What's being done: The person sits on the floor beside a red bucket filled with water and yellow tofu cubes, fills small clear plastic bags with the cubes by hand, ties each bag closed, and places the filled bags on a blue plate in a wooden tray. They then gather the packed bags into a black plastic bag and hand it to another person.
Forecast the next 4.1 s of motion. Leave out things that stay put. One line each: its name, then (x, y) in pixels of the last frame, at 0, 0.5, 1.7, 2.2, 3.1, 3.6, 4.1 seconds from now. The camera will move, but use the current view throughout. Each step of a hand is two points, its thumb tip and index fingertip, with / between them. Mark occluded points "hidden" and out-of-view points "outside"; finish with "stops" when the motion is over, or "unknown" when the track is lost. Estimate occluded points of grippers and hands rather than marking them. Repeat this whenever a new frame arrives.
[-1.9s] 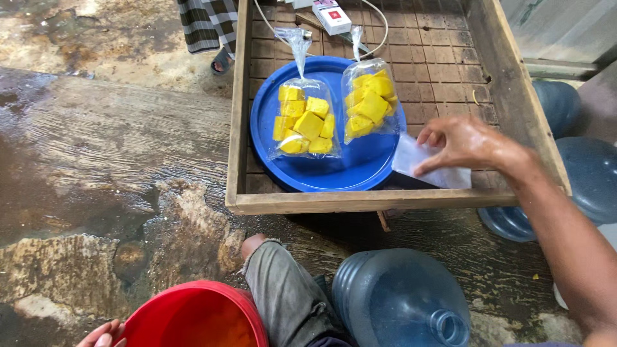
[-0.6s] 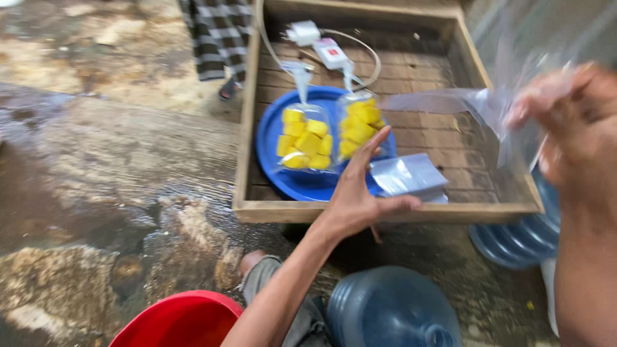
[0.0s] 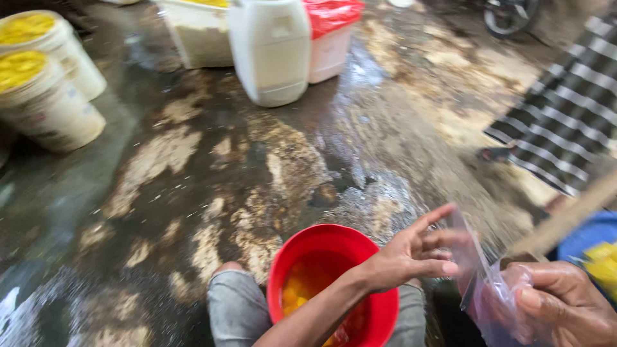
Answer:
clear plastic bag: (485, 284) (307, 270) (308, 284) (239, 230) (270, 242) stops
red bucket: (333, 289) (333, 289) (333, 289) (333, 289) (347, 289) stops
left hand: (449, 270)/(454, 211) (273, 290)/(278, 293) (288, 290)/(299, 287) (256, 266)/(252, 262) (289, 269)/(285, 264) stops
right hand: (526, 295)/(520, 304) (335, 242)/(339, 251) (324, 282)/(324, 276) (314, 276)/(312, 264) (291, 313)/(297, 307) (293, 297)/(296, 293) (297, 316)/(295, 312)

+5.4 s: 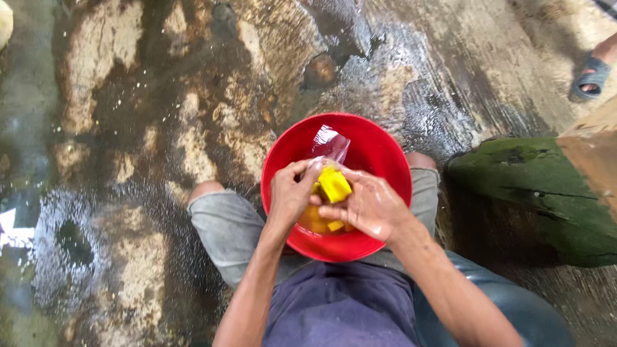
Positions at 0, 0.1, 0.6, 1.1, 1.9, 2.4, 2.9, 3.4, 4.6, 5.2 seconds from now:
clear plastic bag: (329, 154) (325, 162) (282, 182) (291, 171) (302, 176) (321, 181) (324, 187) (315, 185) (288, 177) (289, 178)
handful of yellow tofu cubes: (334, 185) (327, 176) (282, 181) hidden hidden hidden hidden hidden hidden hidden
handful of yellow tofu cubes: hidden hidden hidden hidden (342, 194) (346, 198) (336, 190) (320, 180) hidden hidden
left hand: (318, 167)/(318, 162) (316, 166)/(319, 162) (272, 173)/(278, 170) (290, 178)/(288, 165) (302, 167)/(303, 161) (327, 174)/(333, 174) (324, 178)/(328, 176) (306, 168)/(312, 166) (282, 173)/(281, 167) (282, 171)/(283, 167)
right hand: (347, 173)/(324, 166) (346, 172)/(320, 172) (320, 194)/(315, 193) (314, 220)/(310, 214) (327, 176)/(316, 191) (346, 177)/(331, 186) (352, 175)/(333, 176) (335, 184)/(317, 171) (340, 210)/(339, 209) (323, 228)/(322, 226)

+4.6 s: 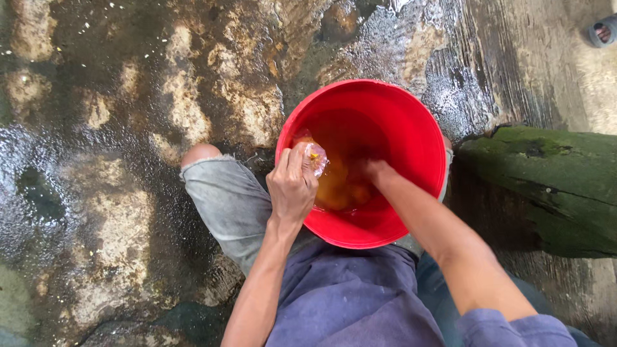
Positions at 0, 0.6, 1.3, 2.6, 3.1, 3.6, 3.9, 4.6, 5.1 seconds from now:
clear plastic bag: (312, 157) (314, 158) (318, 161) (373, 165) (340, 152) (295, 148) (302, 149) (295, 148) (300, 131)
red bucket: (362, 164) (362, 163) (367, 165) (385, 195) stops
left hand: (306, 151)/(305, 144) (307, 150)/(308, 145) (310, 150)/(312, 147) (358, 133)/(360, 124) (229, 114)/(242, 70) (253, 180)/(238, 122) (299, 124)/(303, 64) (231, 194)/(230, 87) (270, 22)/(294, 69)
right hand: (346, 186)/(344, 185) (327, 203)/(325, 201) (317, 204)/(314, 204) (396, 193)/(399, 188) (466, 108)/(472, 82) (370, 109)/(352, 105) (369, 112)/(339, 100) (367, 91)/(357, 97) (389, 81)/(360, 69)

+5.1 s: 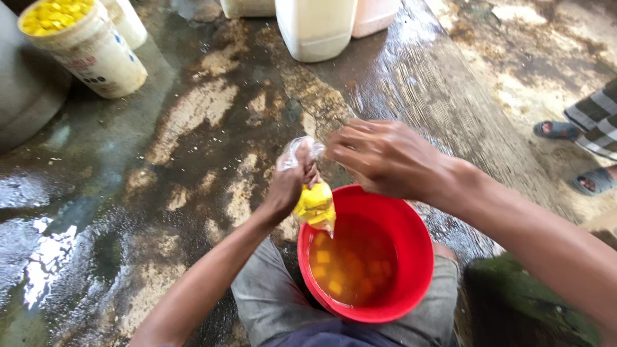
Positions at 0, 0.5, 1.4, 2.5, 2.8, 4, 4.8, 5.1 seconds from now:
clear plastic bag: (312, 196) (330, 203) (465, 215) (299, 221) (306, 217) (310, 232) stops
left hand: (305, 147)/(315, 171) (356, 136)/(346, 149) (445, 221)/(441, 214) (301, 210)/(301, 206) (302, 209)/(304, 209) (315, 228)/(316, 224) (311, 221)/(311, 219) (309, 222)/(309, 220)
right hand: (349, 165)/(336, 158) (370, 161)/(394, 160) (372, 198)/(374, 187) (309, 214)/(309, 210) (303, 215)/(304, 204) (327, 225)/(324, 216) (319, 230)/(322, 225) (323, 239)/(324, 234)

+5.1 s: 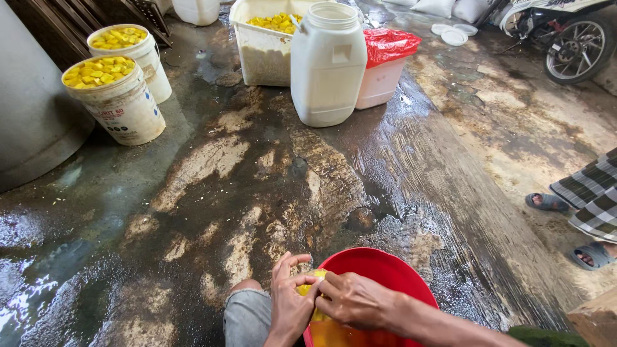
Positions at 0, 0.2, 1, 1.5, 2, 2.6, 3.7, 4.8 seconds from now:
clear plastic bag: (315, 292) (315, 288) (321, 296) outside outside outside outside outside
left hand: (318, 284)/(317, 282) (320, 273)/(306, 252) (323, 277)/(326, 265) (372, 327)/(381, 318) unknown
right hand: (332, 304)/(333, 298) (330, 297)/(319, 294) (330, 278)/(318, 263) (394, 346)/(405, 317) outside outside outside unknown

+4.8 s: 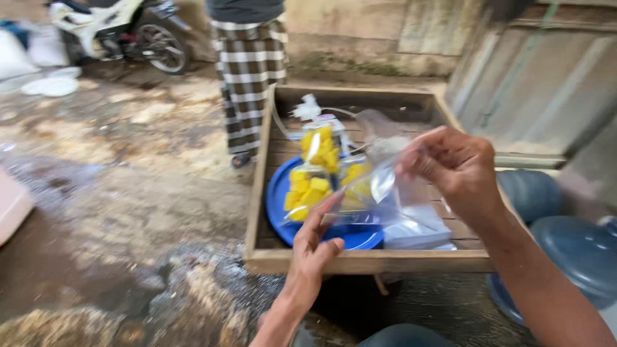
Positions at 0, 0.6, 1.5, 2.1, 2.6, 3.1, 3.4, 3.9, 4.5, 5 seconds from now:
clear plastic bag: (374, 173) (77, 289) outside outside outside outside outside outside outside outside
left hand: (349, 242)/(341, 196) (56, 334)/(72, 325) outside outside outside outside outside outside outside outside
right hand: (407, 157)/(407, 149) (129, 275)/(131, 267) outside outside outside outside outside outside outside outside

